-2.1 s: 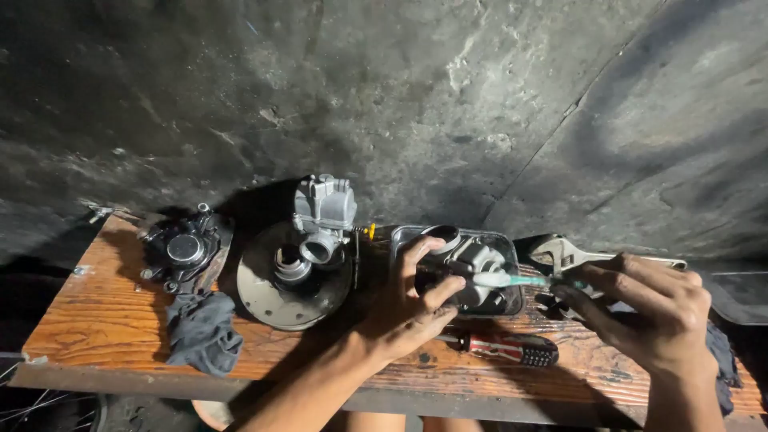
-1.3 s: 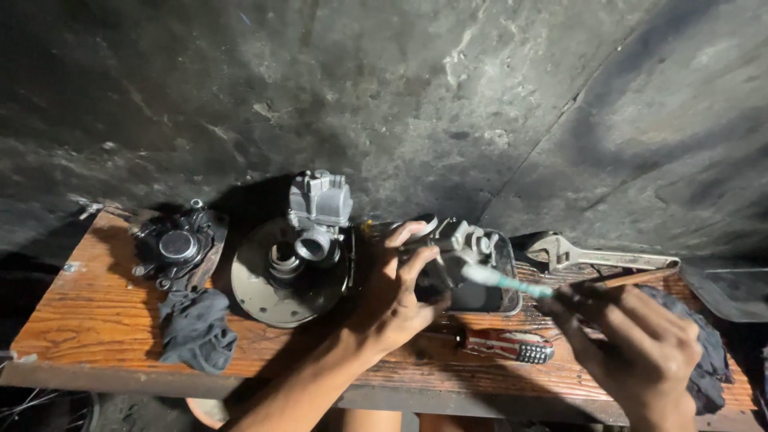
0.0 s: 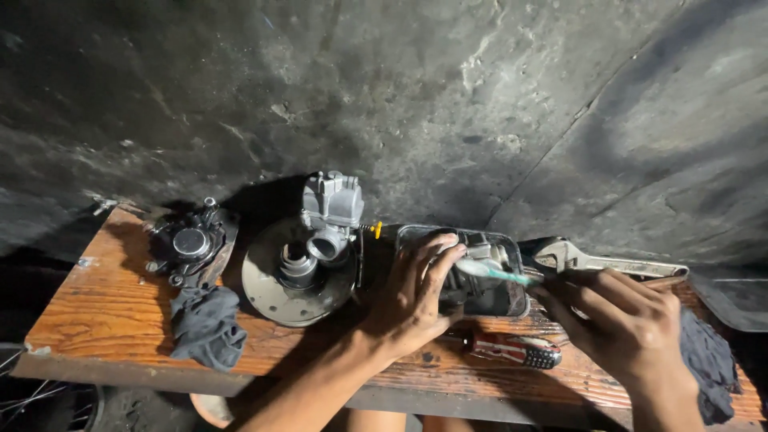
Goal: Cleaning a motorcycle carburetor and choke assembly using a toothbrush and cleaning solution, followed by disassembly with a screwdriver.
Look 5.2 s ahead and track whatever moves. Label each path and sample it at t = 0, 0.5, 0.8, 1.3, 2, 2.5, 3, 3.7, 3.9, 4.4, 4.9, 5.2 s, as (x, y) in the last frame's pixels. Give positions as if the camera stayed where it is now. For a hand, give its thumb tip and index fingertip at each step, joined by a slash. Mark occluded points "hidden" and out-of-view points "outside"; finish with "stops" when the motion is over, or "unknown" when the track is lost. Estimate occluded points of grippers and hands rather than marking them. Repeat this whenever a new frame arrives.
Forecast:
green and white toothbrush: (514, 277) (520, 292) (501, 270) (505, 264) (587, 254) (548, 261) (545, 265) (552, 264) (534, 286) (539, 277) (568, 253) (540, 279)
silver carburetor: (468, 266) (472, 266) (470, 277) (471, 279) (473, 269) (461, 268) (456, 259) (452, 263) (458, 271) (461, 273) stops
left hand: (471, 303)/(457, 241) (478, 303)/(458, 242) (476, 307)/(459, 245) (467, 313)/(459, 246) (467, 298)/(453, 242) (467, 316)/(447, 230) (474, 307)/(438, 224) (475, 301)/(439, 231) (480, 314)/(445, 234) (476, 317)/(455, 243) (470, 308)/(456, 250) (478, 312)/(453, 246)
right hand: (535, 288)/(551, 292) (542, 305)/(568, 312) (518, 278)/(540, 283) (526, 276)/(548, 278) (611, 256)/(626, 266) (578, 281)/(585, 266) (554, 276)/(559, 268) (563, 277)/(575, 269) (544, 295)/(551, 285) (543, 286)/(559, 281) (579, 265)/(592, 264) (562, 304)/(561, 290)

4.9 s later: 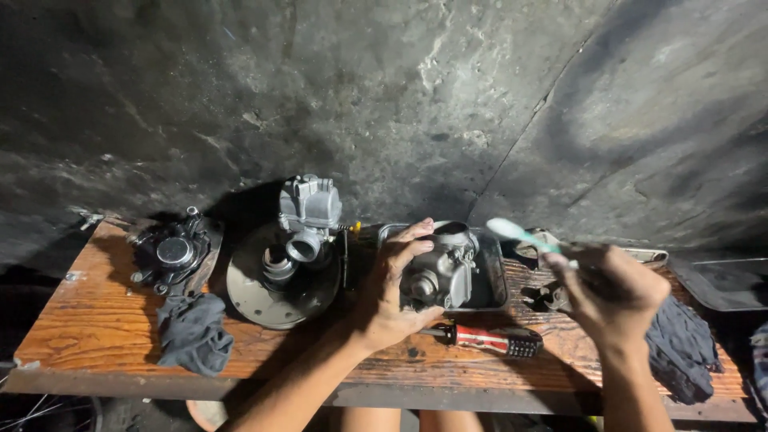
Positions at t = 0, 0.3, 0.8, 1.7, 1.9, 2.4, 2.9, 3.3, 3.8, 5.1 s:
green and white toothbrush: (539, 244) (517, 271) (486, 283) (481, 292) stops
silver carburetor: (439, 269) (440, 269) (280, 323) (218, 209) (227, 208) (231, 220) stops
small grey rag: (193, 334) (193, 334) (193, 334) (193, 334) (193, 334) (193, 334) (185, 306) (242, 289) (345, 278) (301, 386)
left hand: (448, 303)/(428, 245) (454, 305)/(425, 242) (316, 371)/(238, 292) (260, 233)/(184, 191) (264, 231)/(188, 185) (199, 269)/(156, 237) (192, 346)/(183, 321) (273, 347)/(259, 304) (336, 282)/(355, 293) (314, 431)/(308, 353)
right hand: (551, 256)/(563, 254) (540, 294)/(539, 281) (510, 297)/(519, 283) (356, 377)/(348, 364) (358, 379)/(356, 375) (355, 376)/(354, 363) (346, 377)/(362, 385) (341, 379)/(345, 372) (356, 380)/(349, 372) (328, 386)/(335, 357)

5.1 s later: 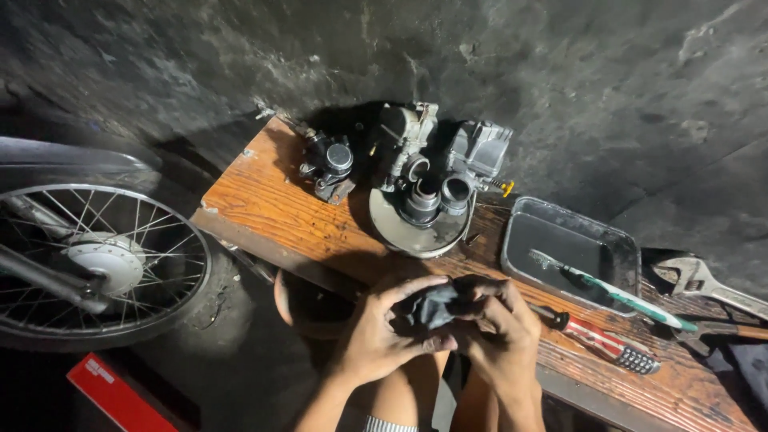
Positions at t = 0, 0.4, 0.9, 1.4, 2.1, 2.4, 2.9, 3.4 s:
small grey rag: (426, 307) (392, 264) (328, 229) (331, 225) (397, 220) stops
left hand: (453, 344)/(447, 281) (387, 278)/(379, 254) (341, 255)/(318, 218) (357, 254)/(339, 225) outside outside outside outside
right hand: (446, 317)/(460, 295) (459, 310)/(474, 273) (599, 297)/(641, 290) (607, 302)/(647, 298) outside outside outside outside

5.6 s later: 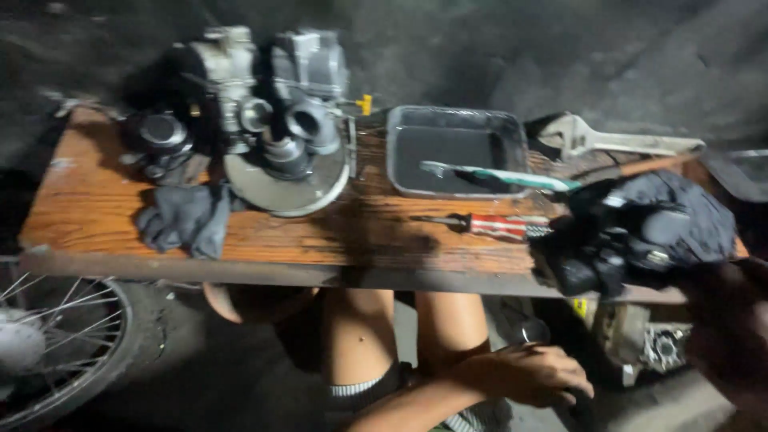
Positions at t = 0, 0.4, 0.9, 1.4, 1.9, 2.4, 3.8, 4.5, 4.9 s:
dirty black carburetor: (612, 246) (402, 211) (334, 213) (307, 232) (331, 258) (307, 267) (324, 286) (338, 250) (343, 236)
small metal screw: hidden hidden hidden hidden hidden (357, 184) hidden hidden (344, 162)
left hand: (574, 405)/(589, 396) (493, 404)/(487, 383) (333, 251)/(326, 224) (325, 243)/(323, 216) (316, 245)/(306, 208) (393, 327)/(245, 244) (418, 315)/(259, 242) (428, 271)/(304, 217) (422, 262)/(287, 213)
right hand: (672, 332)/(652, 288) (497, 190)/(523, 226) (439, 206)/(443, 227) (428, 198)/(425, 209) (377, 195)/(379, 187) (359, 166)/(396, 180) (342, 187)/(343, 190) (353, 181)/(344, 179) (433, 232)/(422, 203)

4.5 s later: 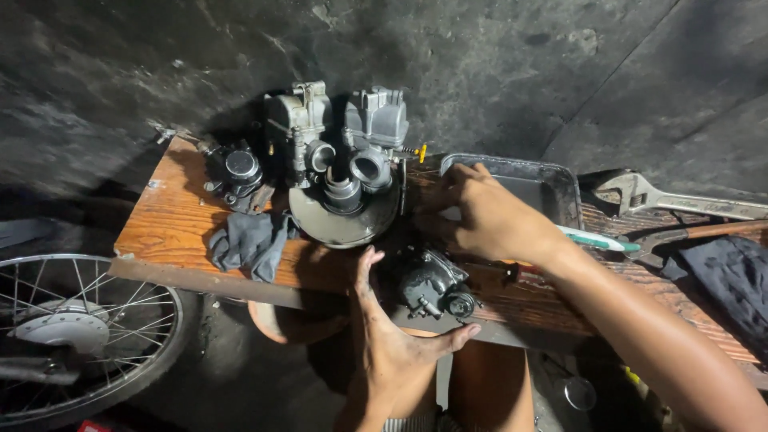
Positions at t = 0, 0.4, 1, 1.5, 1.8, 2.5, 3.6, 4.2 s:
left hand: (477, 326)/(376, 251) (473, 316)/(361, 244) (476, 315)/(362, 247) (472, 322)/(368, 253) (447, 332)/(378, 255) (410, 312)/(374, 258) (392, 299)/(378, 256) (404, 320)/(374, 267)
right hand: (423, 230)/(414, 227) (487, 292)/(481, 264) (507, 301)/(514, 318) (503, 303)/(492, 309) (487, 291)/(480, 283) (491, 325)/(484, 272) (500, 276)/(493, 249) (492, 256)/(488, 246)

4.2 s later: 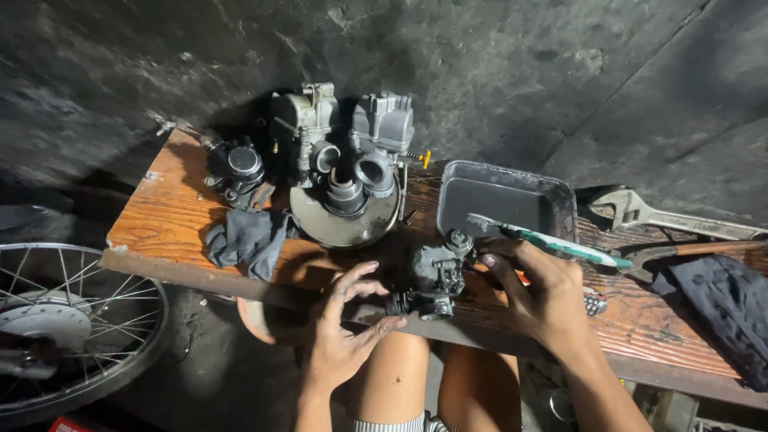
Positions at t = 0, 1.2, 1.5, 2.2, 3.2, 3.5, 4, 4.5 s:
dirty black carburetor: (432, 278) (437, 291) (434, 291) (433, 279) (436, 280) (446, 285) (472, 287) (473, 286)
screwdriver with stars-and-stripes handle: (592, 302) (592, 302) (592, 302) (592, 302) (546, 288) (602, 302) (656, 318) (654, 306)
left hand: (399, 321)/(371, 267) (442, 364)/(413, 234) (443, 363)/(422, 242) (448, 343)/(414, 225) (454, 343)/(403, 231) (465, 340)/(437, 243) (482, 330)/(471, 271) (482, 333)/(470, 269)
right hand: (488, 261)/(484, 251) (468, 251)/(462, 244) (465, 247)/(459, 241) (457, 233)/(455, 224) (550, 318)/(549, 282) (608, 332)/(600, 303) (636, 345)/(637, 325) (624, 342)/(624, 311)

